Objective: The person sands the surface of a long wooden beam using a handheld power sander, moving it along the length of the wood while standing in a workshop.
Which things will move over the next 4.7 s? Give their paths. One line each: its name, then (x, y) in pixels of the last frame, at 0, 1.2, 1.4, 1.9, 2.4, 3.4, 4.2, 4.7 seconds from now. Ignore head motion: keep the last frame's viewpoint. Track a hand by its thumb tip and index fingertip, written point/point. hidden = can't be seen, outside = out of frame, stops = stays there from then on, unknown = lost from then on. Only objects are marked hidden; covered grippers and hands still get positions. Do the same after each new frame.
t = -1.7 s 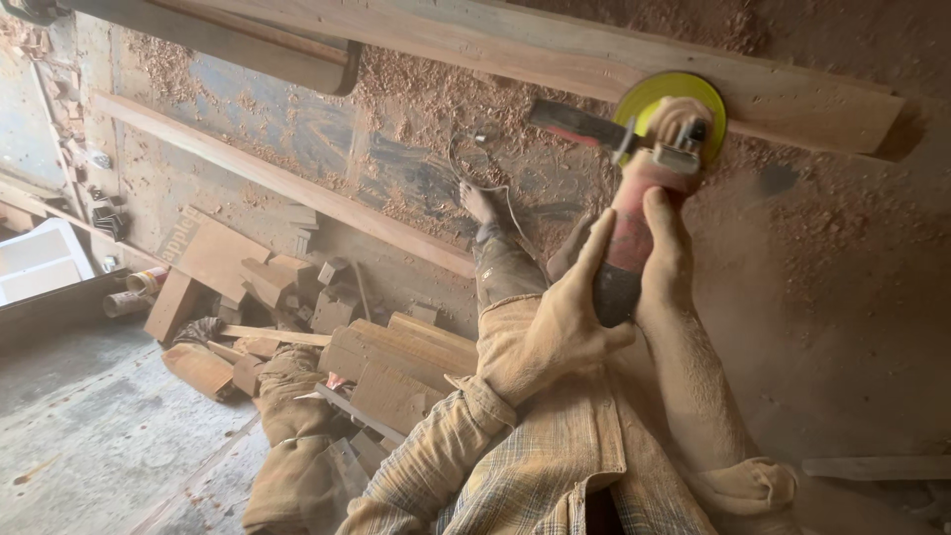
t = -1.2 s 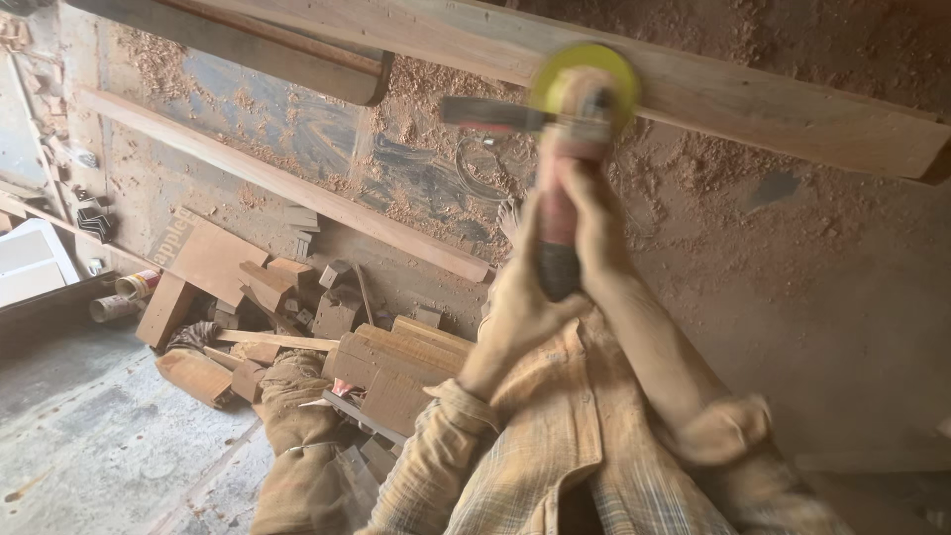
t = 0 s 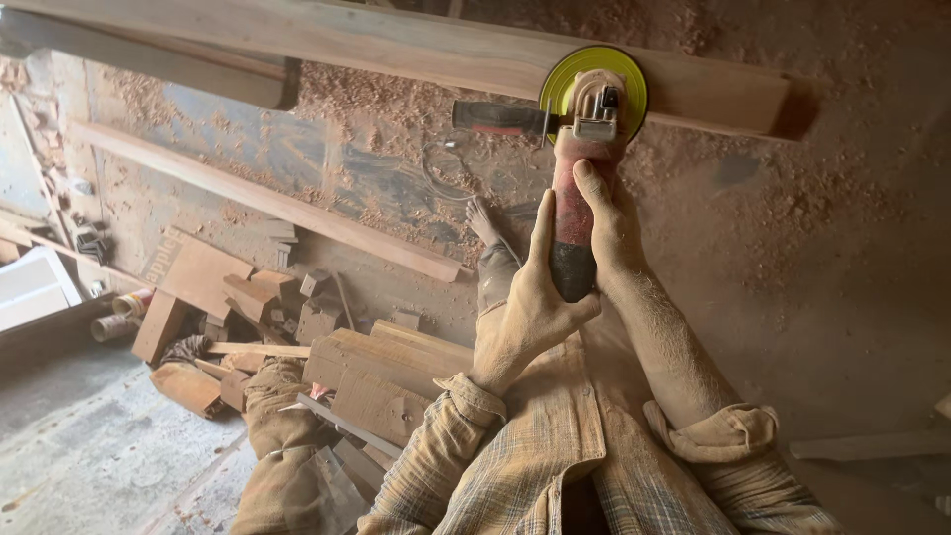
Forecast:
red power sander with yellow disc: (585, 160) (692, 142) (672, 135) (602, 119) (507, 118) (344, 102) (291, 109) (387, 122)
left hand: (591, 292)/(542, 192) (654, 278)/(651, 160) (648, 276)/(630, 154) (587, 263)/(554, 144) (507, 257)/(459, 148) (382, 228)/(306, 140) (357, 217)/(268, 145) (433, 240)/(355, 154)
right hand: (588, 166)/(576, 157) (722, 147)/(682, 136) (695, 139)/(649, 135) (623, 126)/(600, 126) (524, 123)/(510, 118) (350, 102)/(339, 119) (296, 97)/(301, 123) (394, 109)/(396, 121)

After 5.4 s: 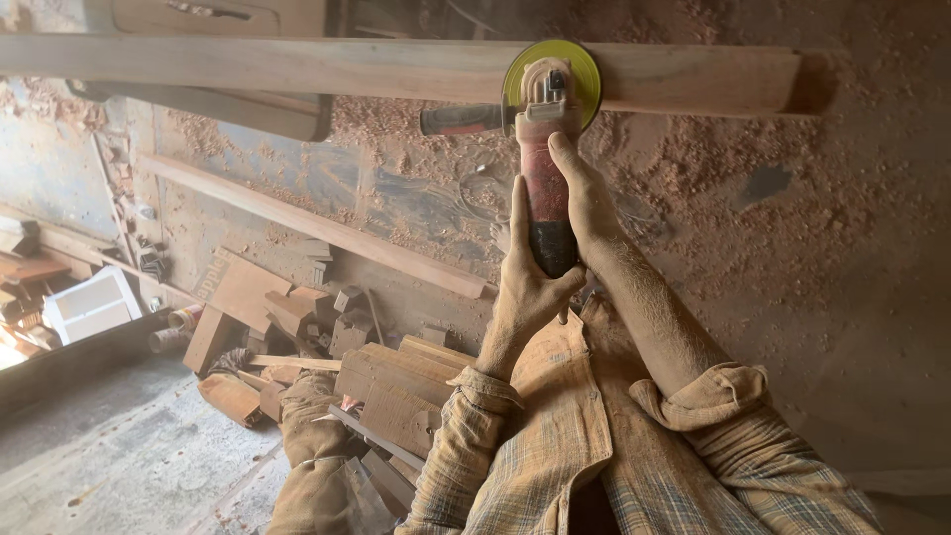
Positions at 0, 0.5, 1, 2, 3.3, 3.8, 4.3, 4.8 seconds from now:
red power sander with yellow disc: (547, 149) (642, 160) (720, 171) (692, 139) (456, 120) (338, 115) (262, 114) (195, 109)
left hand: (572, 271)/(511, 177) (648, 293)/(600, 185) (698, 310)/(675, 189) (673, 278)/(647, 158) (471, 245)/(413, 151) (371, 227)/(298, 142) (307, 216)/(221, 143) (234, 197)/(145, 133)
right hand: (560, 139)/(544, 152) (663, 155)/(625, 166) (746, 171)/(700, 176) (721, 136)/(695, 130) (474, 111)/(473, 117) (351, 101)/(380, 96) (273, 98)/(299, 106) (210, 95)/(241, 102)

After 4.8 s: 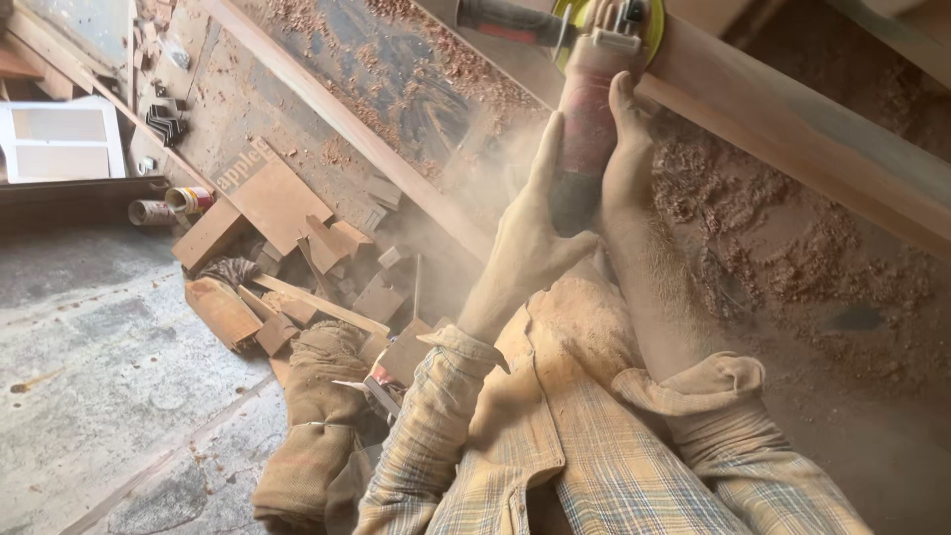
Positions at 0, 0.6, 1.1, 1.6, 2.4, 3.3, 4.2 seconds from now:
red power sander with yellow disc: (596, 86) (467, 26) outside outside outside outside outside
left hand: (594, 229)/(549, 101) (483, 157)/(419, 40) (432, 118)/(370, 3) (360, 57)/outside outside outside (256, 7)/outside
right hand: (629, 80)/(597, 78) (502, 14)/(474, 29) outside/(414, 4) outside outside outside outside

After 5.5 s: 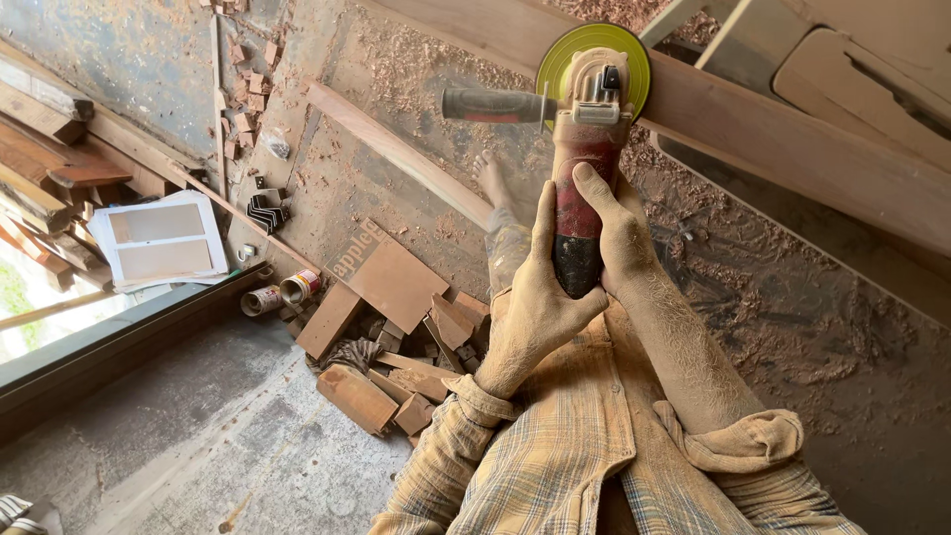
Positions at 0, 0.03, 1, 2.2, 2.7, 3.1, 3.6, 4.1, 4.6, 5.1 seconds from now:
red power sander with yellow disc: (587, 152) (591, 154) (693, 211) (845, 426) (823, 485) outside outside outside outside outside
long wooden beam: (728, 122) (728, 122) (728, 122) (728, 122) (705, 177) (745, 252) (720, 297) (713, 292) (743, 313) (734, 337)
left hand: (605, 285)/(541, 183) (609, 287)/(545, 184) (678, 335)/(646, 223) (683, 171)/(771, 141) (635, 173)/(696, 133) (681, 205)/(762, 161) (615, 302)/(658, 242) (614, 314)/(663, 254) (668, 334)/(735, 287) (695, 308)/(771, 283)
right hand: (587, 167)/(575, 152) (591, 170)/(579, 157) (692, 225)/(672, 203) (891, 365)/(841, 329) (867, 526)/(838, 479) outside outside outside outside outside

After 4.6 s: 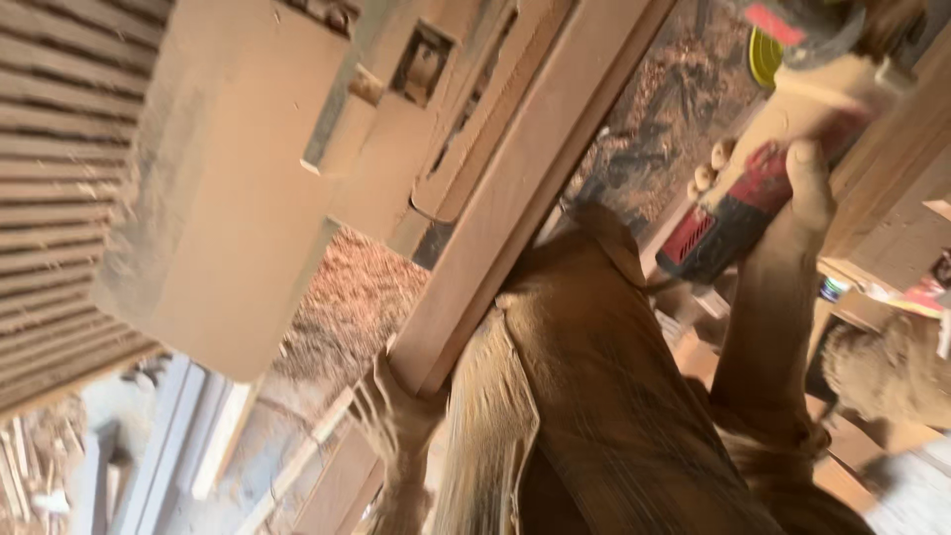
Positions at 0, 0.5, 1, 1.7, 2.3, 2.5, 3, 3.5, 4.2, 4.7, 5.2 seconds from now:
red power sander with yellow disc: (773, 141) (799, 186) (691, 350) (351, 480) (338, 475) (331, 465) (322, 479) (332, 445) (320, 485) (349, 440) (353, 408)
long wooden beam: (528, 163) (541, 181) (522, 244) (312, 350) stops
left hand: (442, 361)/(380, 339) (443, 312)/(400, 278) (478, 290)/(425, 249) (408, 513)/(363, 514) (382, 497)/(345, 506) (377, 499)/(337, 499) (364, 499)/(333, 511) (368, 486)/(335, 480) (365, 499)/(333, 515) (403, 463)/(362, 471) (403, 436)/(349, 453)
right hand: (809, 156)/(757, 142) (809, 197)/(778, 192) (691, 332)/(689, 302) (351, 496)/(362, 466) (336, 480)/(355, 458) (332, 468)/(351, 446) (324, 482)/(345, 462) (332, 443)/(356, 418) (320, 493)/(345, 467) (345, 447)/(365, 424) (359, 403)/(381, 386)

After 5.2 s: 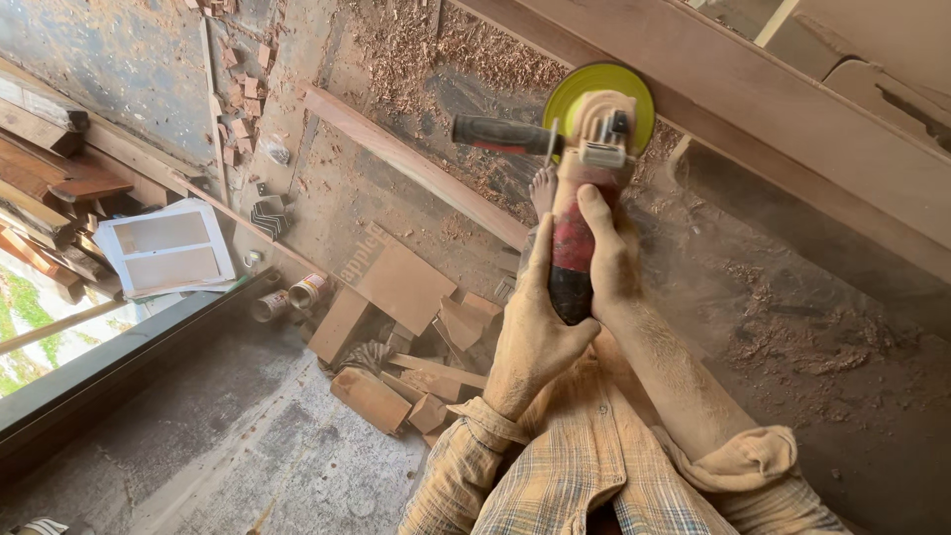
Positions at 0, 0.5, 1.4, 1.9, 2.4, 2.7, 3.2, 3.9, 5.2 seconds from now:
red power sander with yellow disc: (588, 184) (473, 140) (726, 227) (700, 218) (612, 177) (703, 211) (855, 296) (805, 259) (928, 364)
left hand: (592, 312)/(539, 206) (520, 270)/(438, 183) (727, 365)/(681, 252) (711, 342)/(660, 244) (652, 304)/(578, 219) (729, 335)/(655, 249) (857, 435)/(803, 321) (831, 387)/(758, 292) (922, 510)/(863, 394)
right hand: (596, 195)/(576, 186) (471, 149)/(472, 140) (736, 238)/(694, 227) (705, 228)/(679, 206) (612, 188)/(590, 177) (712, 226)/(672, 204) (868, 301)/(809, 269) (815, 265)/(760, 240) (949, 381)/(876, 337)

